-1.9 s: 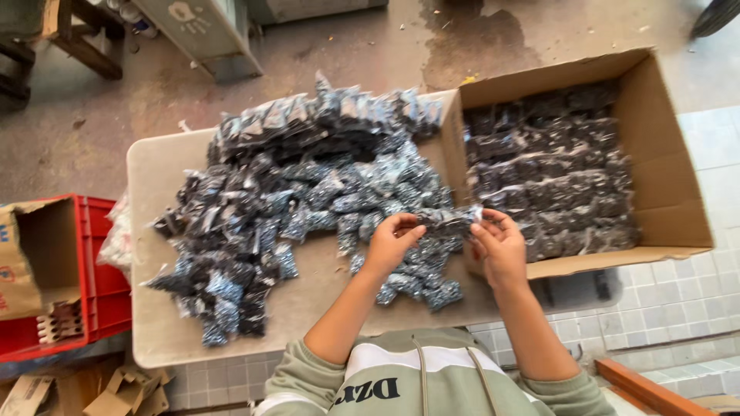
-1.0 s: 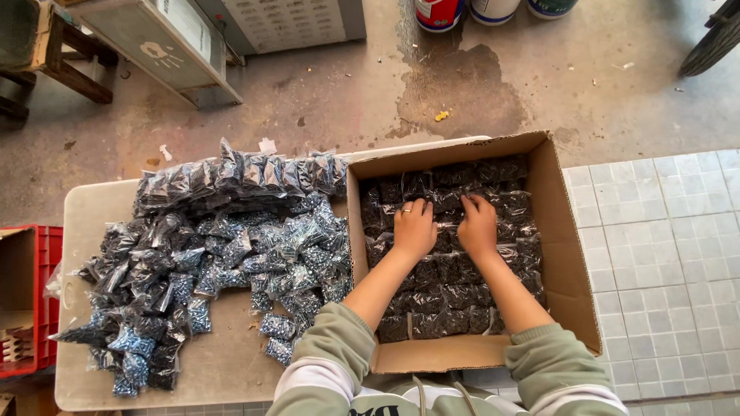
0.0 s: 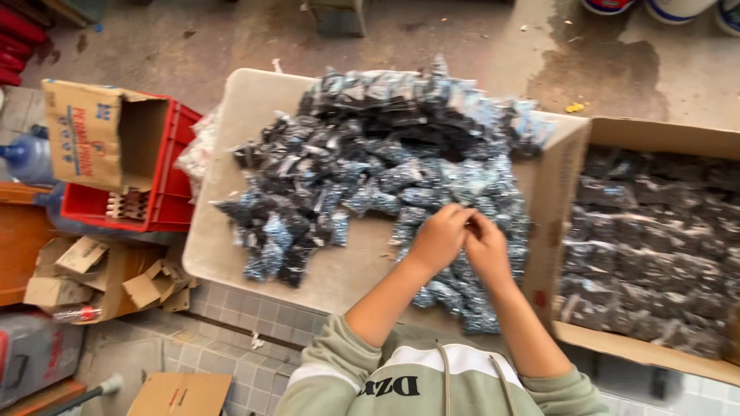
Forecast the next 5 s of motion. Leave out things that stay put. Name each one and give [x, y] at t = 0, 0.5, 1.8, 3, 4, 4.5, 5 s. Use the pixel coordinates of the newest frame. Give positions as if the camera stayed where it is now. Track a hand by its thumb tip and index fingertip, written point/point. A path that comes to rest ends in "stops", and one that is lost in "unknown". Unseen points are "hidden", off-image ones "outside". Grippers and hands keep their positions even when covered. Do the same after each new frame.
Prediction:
clear packet of black parts: hidden [326, 239] [488, 251] [713, 213] [730, 200] hidden hidden
left hand: [461, 230]/[474, 212] [336, 254]/[335, 253] [463, 246]/[461, 240] [659, 227]/[680, 207] [489, 255]/[499, 223] [341, 259]/[334, 247] [331, 261]/[326, 250]
right hand: [469, 235]/[465, 210] [346, 247]/[354, 236] [511, 265]/[533, 248] [690, 251]/[713, 215] [491, 246]/[488, 222] [351, 245]/[363, 231] [330, 250]/[347, 241]

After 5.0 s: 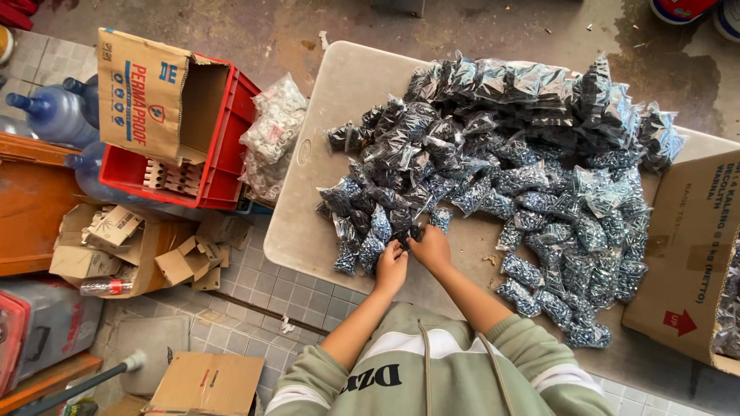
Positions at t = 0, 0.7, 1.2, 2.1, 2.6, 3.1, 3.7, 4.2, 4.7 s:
clear packet of black parts: [407, 235] [440, 247] [560, 269] outside outside outside hidden hidden hidden
clear packet of black parts: hidden hidden [396, 251] [396, 251] [396, 251] [396, 251] [396, 251] [392, 257] [447, 254]
clear packet of black parts: hidden hidden [389, 266] [389, 266] [389, 266] [389, 266] [389, 266] [380, 271] [442, 269]
left hand: [407, 252]/[397, 240] [432, 250]/[416, 240] [523, 265]/[517, 251] outside/[737, 227] [666, 247]/[659, 223] [693, 240]/[679, 217] [462, 271]/[452, 253] [382, 270]/[364, 267] [439, 272]/[433, 274]
right hand: [407, 241]/[422, 233] [445, 255]/[451, 246] [536, 270]/[542, 261] [725, 253]/[720, 246] [679, 241]/[684, 217] [728, 238]/[701, 225] [462, 264]/[455, 252] [395, 253]/[414, 250] [449, 256]/[458, 248]

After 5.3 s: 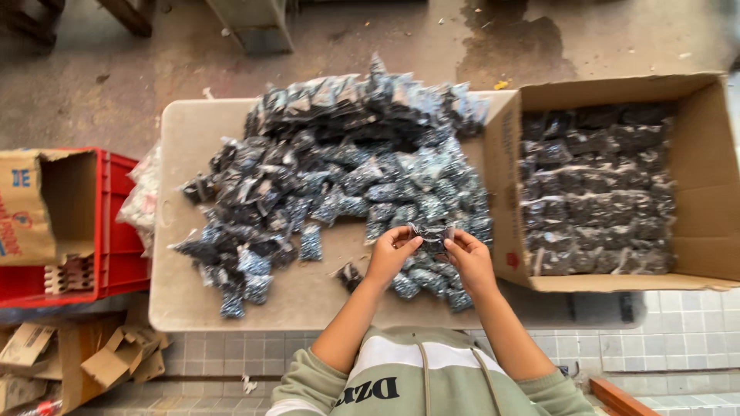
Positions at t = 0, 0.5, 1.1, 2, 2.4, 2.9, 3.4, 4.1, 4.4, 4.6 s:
clear packet of black parts: [431, 235] [568, 180] [534, 175] hidden hidden hidden hidden hidden hidden hidden
clear packet of black parts: [349, 275] [349, 275] [349, 275] [349, 275] [347, 275] [364, 268] [521, 206] [557, 173] [551, 176] [548, 176]
left hand: [421, 239]/[414, 229] [559, 198]/[540, 178] [497, 204]/[512, 176] [434, 260]/[430, 241] [344, 278]/[337, 263] [359, 273]/[349, 265] [509, 214]/[498, 196] [535, 192]/[545, 169] [532, 198]/[537, 175] [530, 198]/[536, 174]
right hand: [443, 241]/[446, 230] [554, 192]/[562, 179] [541, 198]/[529, 176] [441, 259]/[431, 249] [359, 297]/[363, 286] [366, 275]/[375, 272] [528, 219]/[536, 209] [567, 182]/[558, 164] [562, 188]/[553, 167] [560, 190]/[551, 167]

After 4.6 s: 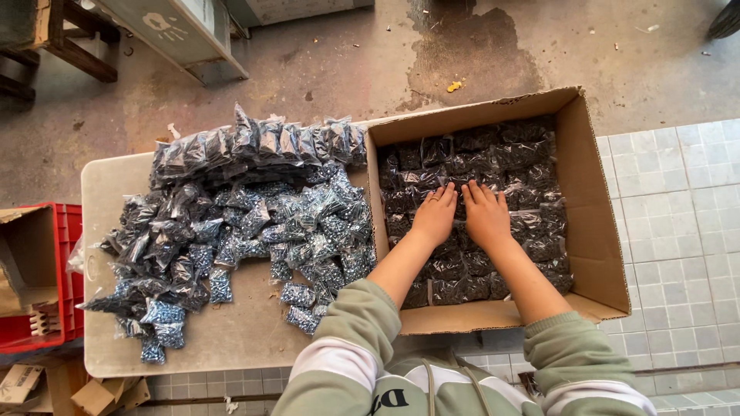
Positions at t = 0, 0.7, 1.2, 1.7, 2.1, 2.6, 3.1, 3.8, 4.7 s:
clear packet of blue beads: [220, 287] [220, 287] [225, 272] [226, 286] [233, 299] [267, 241] hidden hidden hidden
clear packets of blue beads: [165, 322] [165, 322] [165, 322] [178, 304] [206, 299] [269, 236] hidden hidden hidden
clear packet of blue beads: [153, 351] [153, 351] [153, 351] [153, 351] [153, 351] [153, 351] [153, 351] [218, 329] hidden
left hand: [450, 219]/[455, 193] [358, 259]/[354, 228] [230, 297]/[224, 283] [207, 318]/[190, 296] [224, 316]/[221, 313] [291, 254]/[290, 243] [222, 315]/[223, 306] [243, 336]/[246, 338] [117, 286]/[122, 280]
right hand: [474, 211]/[464, 187] [356, 246]/[345, 226] [234, 282]/[255, 260] [234, 296]/[257, 278] [250, 297]/[256, 296] [290, 236]/[297, 232] [236, 303]/[236, 299] [242, 328]/[262, 320] [165, 286]/[153, 280]

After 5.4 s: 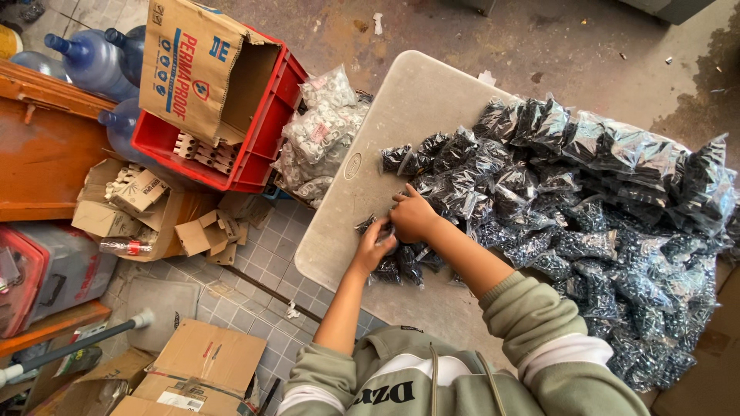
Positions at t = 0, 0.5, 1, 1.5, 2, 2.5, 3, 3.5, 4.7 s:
clear packet of blue beads: [393, 222] [413, 215] [468, 241] [520, 265] stops
clear packet of black parts: [384, 235] [399, 244] [438, 257] [488, 303] [624, 338] outside outside outside hidden
left hand: [398, 241]/[390, 219] [412, 253]/[399, 229] [456, 262]/[453, 251] [491, 292]/[482, 284] [632, 338]/[626, 326] outside outside outside [512, 304]/[517, 279]
right hand: [398, 229]/[395, 219] [413, 245]/[416, 241] [560, 289]/[552, 282] [494, 309]/[505, 298] [620, 359]/[630, 350] outside outside outside [508, 297]/[505, 274]

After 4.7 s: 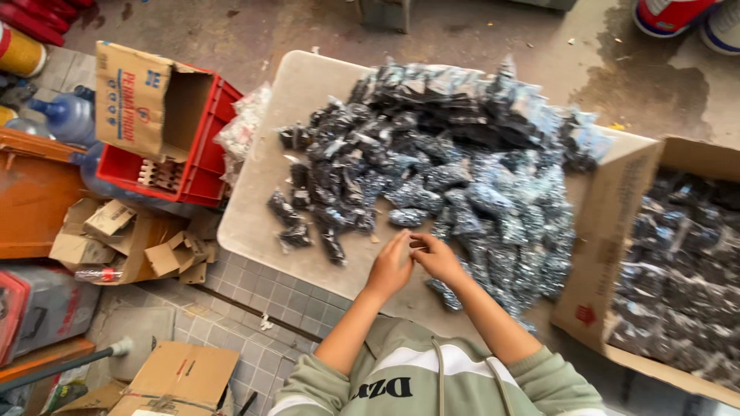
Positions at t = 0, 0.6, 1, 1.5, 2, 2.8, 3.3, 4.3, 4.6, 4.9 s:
clear packet of black parts: [331, 220] [328, 221] [344, 222] [465, 241] [739, 279] outside outside outside hidden hidden
left hand: [411, 256]/[410, 232] [331, 228]/[323, 219] [340, 227]/[332, 216] [445, 248]/[438, 229] [693, 275]/[687, 249] outside outside [697, 295]/[722, 268] [558, 284]/[567, 245] [409, 261]/[404, 245]
right hand: [412, 253]/[410, 235] [334, 231]/[343, 215] [367, 225]/[370, 221] [475, 261]/[496, 240] [711, 293]/outside outside outside [719, 300]/[729, 273] [559, 272]/[562, 248] [407, 259]/[403, 246]

